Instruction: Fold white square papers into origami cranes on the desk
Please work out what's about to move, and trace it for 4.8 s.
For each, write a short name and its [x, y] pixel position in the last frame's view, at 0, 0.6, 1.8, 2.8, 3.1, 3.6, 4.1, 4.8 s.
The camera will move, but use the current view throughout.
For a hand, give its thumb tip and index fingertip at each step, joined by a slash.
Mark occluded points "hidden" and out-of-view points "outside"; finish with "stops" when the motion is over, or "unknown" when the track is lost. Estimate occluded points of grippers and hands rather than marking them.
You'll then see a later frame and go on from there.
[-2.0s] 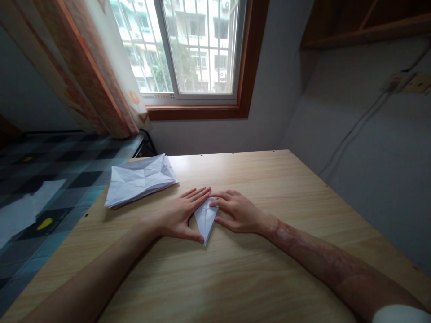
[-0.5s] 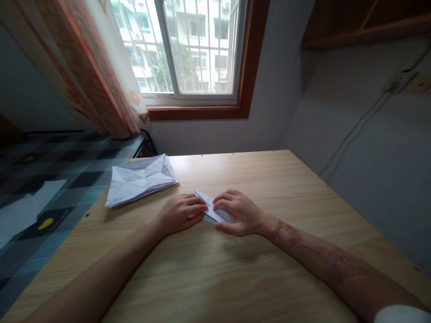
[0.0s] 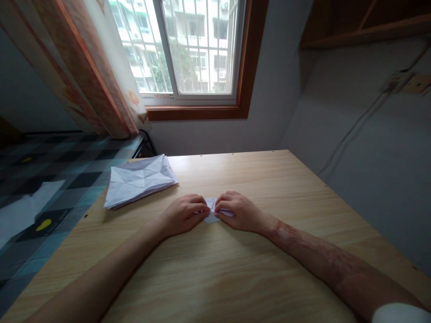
left hand: [209, 213]/[210, 216] [207, 210]/[211, 198] [207, 211]/[215, 211] [206, 225]/[211, 222] [207, 220]/[212, 218] [207, 208]/[212, 207] [211, 208]/[214, 205] [209, 207]/[212, 209]
right hand: [216, 215]/[215, 216] [217, 214]/[213, 196] [218, 209]/[215, 211] [218, 226]/[216, 221] [220, 221]/[214, 218] [223, 203]/[216, 201] [219, 203]/[221, 202] [221, 205]/[219, 210]

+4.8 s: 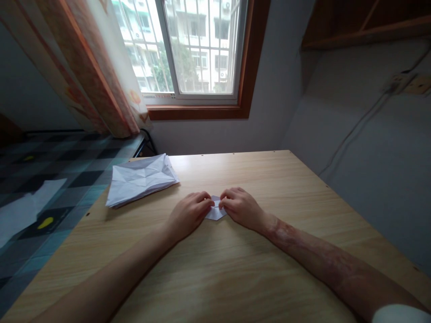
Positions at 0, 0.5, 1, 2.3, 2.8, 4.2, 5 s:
left hand: [210, 206]/[214, 208] [210, 218]/[212, 219] [207, 210]/[211, 212] [211, 213]/[214, 209] [211, 212]/[212, 209] [209, 208]/[212, 205] [209, 209]/[210, 210]
right hand: [222, 205]/[220, 210] [219, 220]/[222, 215] [219, 211]/[222, 211] [219, 210]/[214, 208] [216, 216]/[214, 213] [219, 207]/[217, 205] [217, 210]/[217, 211]

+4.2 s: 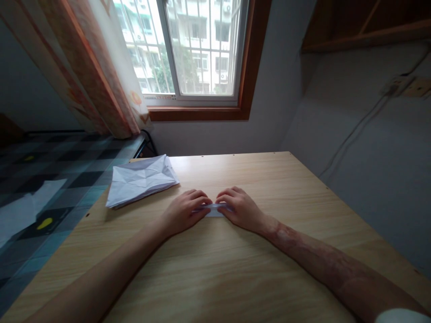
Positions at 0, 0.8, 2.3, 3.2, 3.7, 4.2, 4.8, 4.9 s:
white folded paper crane: [213, 210] [213, 209] [217, 201] [217, 202] [217, 202] [215, 201] stops
left hand: [209, 209]/[213, 206] [209, 210]/[210, 212] [215, 200]/[214, 205] [217, 201]/[210, 189] [216, 201]/[208, 193] [211, 198]/[211, 194] stops
right hand: [219, 208]/[217, 206] [217, 212]/[217, 212] [219, 202]/[219, 199] [219, 199]/[222, 189] [219, 201]/[222, 187] [225, 207]/[219, 193] [225, 203]/[221, 195] [225, 203]/[221, 195]

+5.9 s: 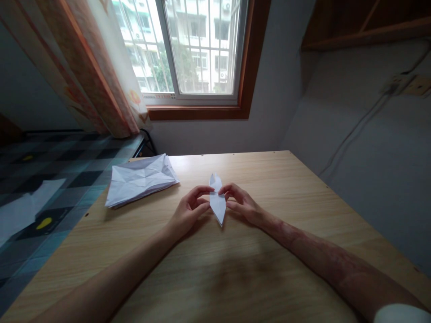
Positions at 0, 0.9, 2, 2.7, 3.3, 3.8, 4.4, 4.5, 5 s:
white folded paper crane: [217, 199] [218, 205] [219, 196] [221, 196] [219, 211] [220, 216] [216, 202] [214, 201] [219, 195]
left hand: [213, 203]/[213, 192] [218, 201]/[211, 203] [217, 202]/[217, 197] [221, 203]/[220, 207] [216, 200]/[217, 204] [217, 203]/[219, 206] [218, 203]/[216, 199] [215, 199]/[214, 189] [217, 202]/[219, 201]
right hand: [224, 205]/[221, 197] [221, 198]/[226, 199] [222, 196]/[218, 195] [221, 198]/[219, 199] [224, 200]/[214, 202] [221, 207]/[215, 208] [222, 203]/[217, 199] [223, 206]/[214, 200] [220, 198]/[224, 203]

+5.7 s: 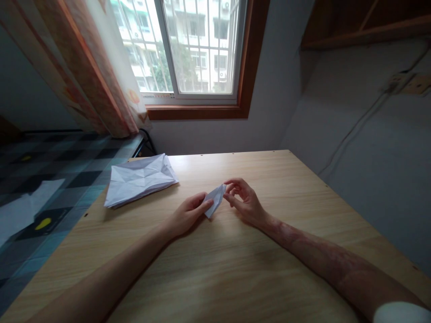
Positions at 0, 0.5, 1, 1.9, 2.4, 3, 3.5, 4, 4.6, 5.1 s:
left hand: [215, 201]/[212, 210] [214, 201]/[212, 209] [216, 204]/[212, 213] [217, 206]/[212, 214] [217, 204]/[210, 211] [219, 208]/[218, 210] [219, 207]/[220, 208] [210, 194]/[209, 200] [216, 202]/[217, 204] [218, 206]/[219, 211]
right hand: [224, 195]/[225, 185] [224, 194]/[227, 186] [225, 195]/[229, 193] [225, 194]/[229, 192] [225, 192]/[227, 192] [223, 195]/[227, 189] [225, 193]/[227, 193] [225, 201]/[227, 203] [221, 197]/[225, 188] [220, 198]/[221, 196]

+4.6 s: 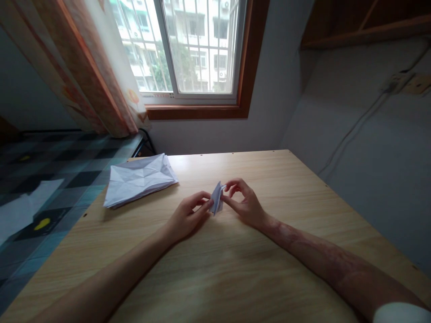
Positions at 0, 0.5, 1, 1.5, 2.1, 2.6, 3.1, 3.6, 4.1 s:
white folded paper crane: [217, 199] [218, 205] [218, 207] [217, 208] [218, 212] [215, 210] [219, 201] [217, 197] [213, 199]
left hand: [215, 202]/[217, 204] [217, 206]/[219, 211] [217, 210]/[217, 215] [216, 208]/[215, 213] [220, 212]/[219, 207] [217, 206]/[216, 208] [220, 213]/[219, 216] [218, 209]/[217, 211] [216, 204]/[216, 205]
right hand: [221, 197]/[225, 188] [220, 198]/[221, 196] [221, 201]/[220, 197] [219, 203]/[220, 206] [220, 200]/[222, 208] [216, 207]/[217, 209] [221, 199]/[222, 185] [223, 201]/[222, 201] [218, 215]/[216, 217]

